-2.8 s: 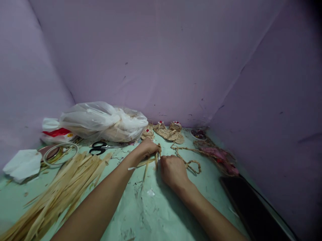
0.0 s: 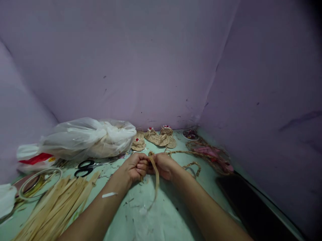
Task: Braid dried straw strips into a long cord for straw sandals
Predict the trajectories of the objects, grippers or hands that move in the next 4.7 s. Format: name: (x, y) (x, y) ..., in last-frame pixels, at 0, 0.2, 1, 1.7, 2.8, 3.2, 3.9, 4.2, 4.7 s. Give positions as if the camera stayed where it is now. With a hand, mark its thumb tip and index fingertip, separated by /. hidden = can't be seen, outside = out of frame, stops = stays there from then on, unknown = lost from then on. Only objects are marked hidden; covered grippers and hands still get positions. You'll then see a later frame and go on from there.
braided straw cord: (176, 152) (177, 152) (177, 153) (175, 154) (176, 154) (177, 154) (178, 154) (172, 161) (180, 155)
left hand: (149, 159)/(143, 160) (148, 164)/(146, 165) (147, 163)/(150, 162) (144, 165)/(145, 166) (147, 162)/(148, 155) (151, 163)/(153, 159) (151, 164)/(149, 167) (151, 165)/(147, 168) (149, 163)/(146, 164)
right hand: (149, 161)/(145, 159) (147, 162)/(145, 161) (152, 159)/(152, 162) (153, 162)/(152, 165) (153, 167)/(152, 163) (152, 165)/(152, 163) (157, 164)/(154, 164) (146, 175)/(146, 175) (156, 154)/(154, 159)

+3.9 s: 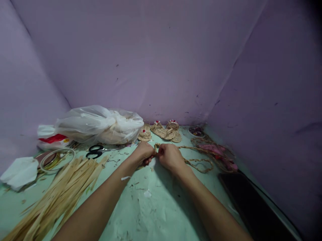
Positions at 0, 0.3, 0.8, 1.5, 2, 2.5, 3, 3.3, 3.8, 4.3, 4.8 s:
braided straw cord: (183, 147) (177, 153) (186, 148) (180, 148) stops
single dried straw strip: hidden hidden hidden hidden hidden hidden (85, 186) (108, 172) (109, 173) (101, 179) (101, 179)
left hand: (156, 154)/(154, 156) (156, 155)/(153, 157) (154, 153)/(152, 154) (152, 154)/(150, 156) (136, 153)/(136, 155) unknown
right hand: (162, 154)/(159, 155) (151, 164)/(151, 163) (161, 146)/(159, 150) (156, 155)/(154, 156) (155, 155)/(155, 158) (154, 155)/(156, 159) (155, 155)/(155, 159) (155, 155)/(155, 158) stops

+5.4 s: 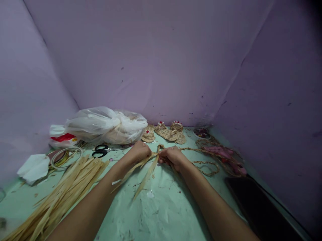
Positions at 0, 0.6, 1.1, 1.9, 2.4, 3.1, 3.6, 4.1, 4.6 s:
left hand: (149, 155)/(149, 156) (164, 158)/(161, 161) (159, 159)/(162, 159) (159, 156)/(158, 157) (160, 156)/(156, 155) (158, 157)/(154, 156) (158, 156)/(155, 155) (154, 158)/(154, 159) (165, 171)/(165, 170)
right hand: (160, 156)/(160, 159) (160, 156)/(161, 155) (159, 155)/(157, 156) (160, 154)/(160, 156) (162, 155)/(162, 158) (157, 162)/(156, 164) (161, 152)/(159, 153) (160, 157)/(161, 160) (160, 155)/(161, 158)

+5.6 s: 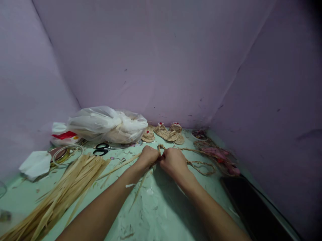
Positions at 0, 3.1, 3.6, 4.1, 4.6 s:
braided straw cord: (183, 149) (179, 156) (179, 160) (179, 152) (181, 151)
left hand: (159, 157)/(156, 156) (158, 160)/(154, 160) (155, 157)/(151, 157) (154, 161)/(152, 163) (164, 171)/(165, 170)
right hand: (163, 159)/(164, 160) (158, 168)/(156, 167) (165, 150)/(163, 152) (157, 160)/(159, 163) (160, 161)/(161, 161)

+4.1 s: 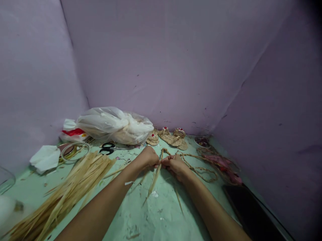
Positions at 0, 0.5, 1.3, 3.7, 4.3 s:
left hand: (159, 164)/(158, 165) (170, 174)/(171, 173) (162, 164)/(160, 166) unknown
right hand: (163, 163)/(164, 166) (166, 164)/(166, 164) (169, 167)/(168, 166) (168, 168)/(165, 168) (166, 174)/(163, 175)

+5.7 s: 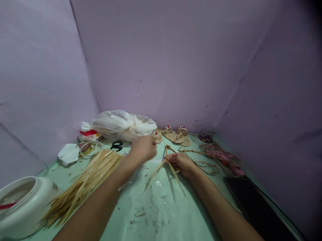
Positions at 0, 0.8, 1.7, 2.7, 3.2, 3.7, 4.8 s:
left hand: (155, 151)/(156, 153) (162, 156)/(163, 156) unknown
right hand: (167, 160)/(166, 161) (165, 158)/(167, 161) (166, 169)/(164, 167) (165, 160)/(166, 160) (166, 161)/(166, 161) (165, 160)/(166, 159) (169, 166)/(168, 167)

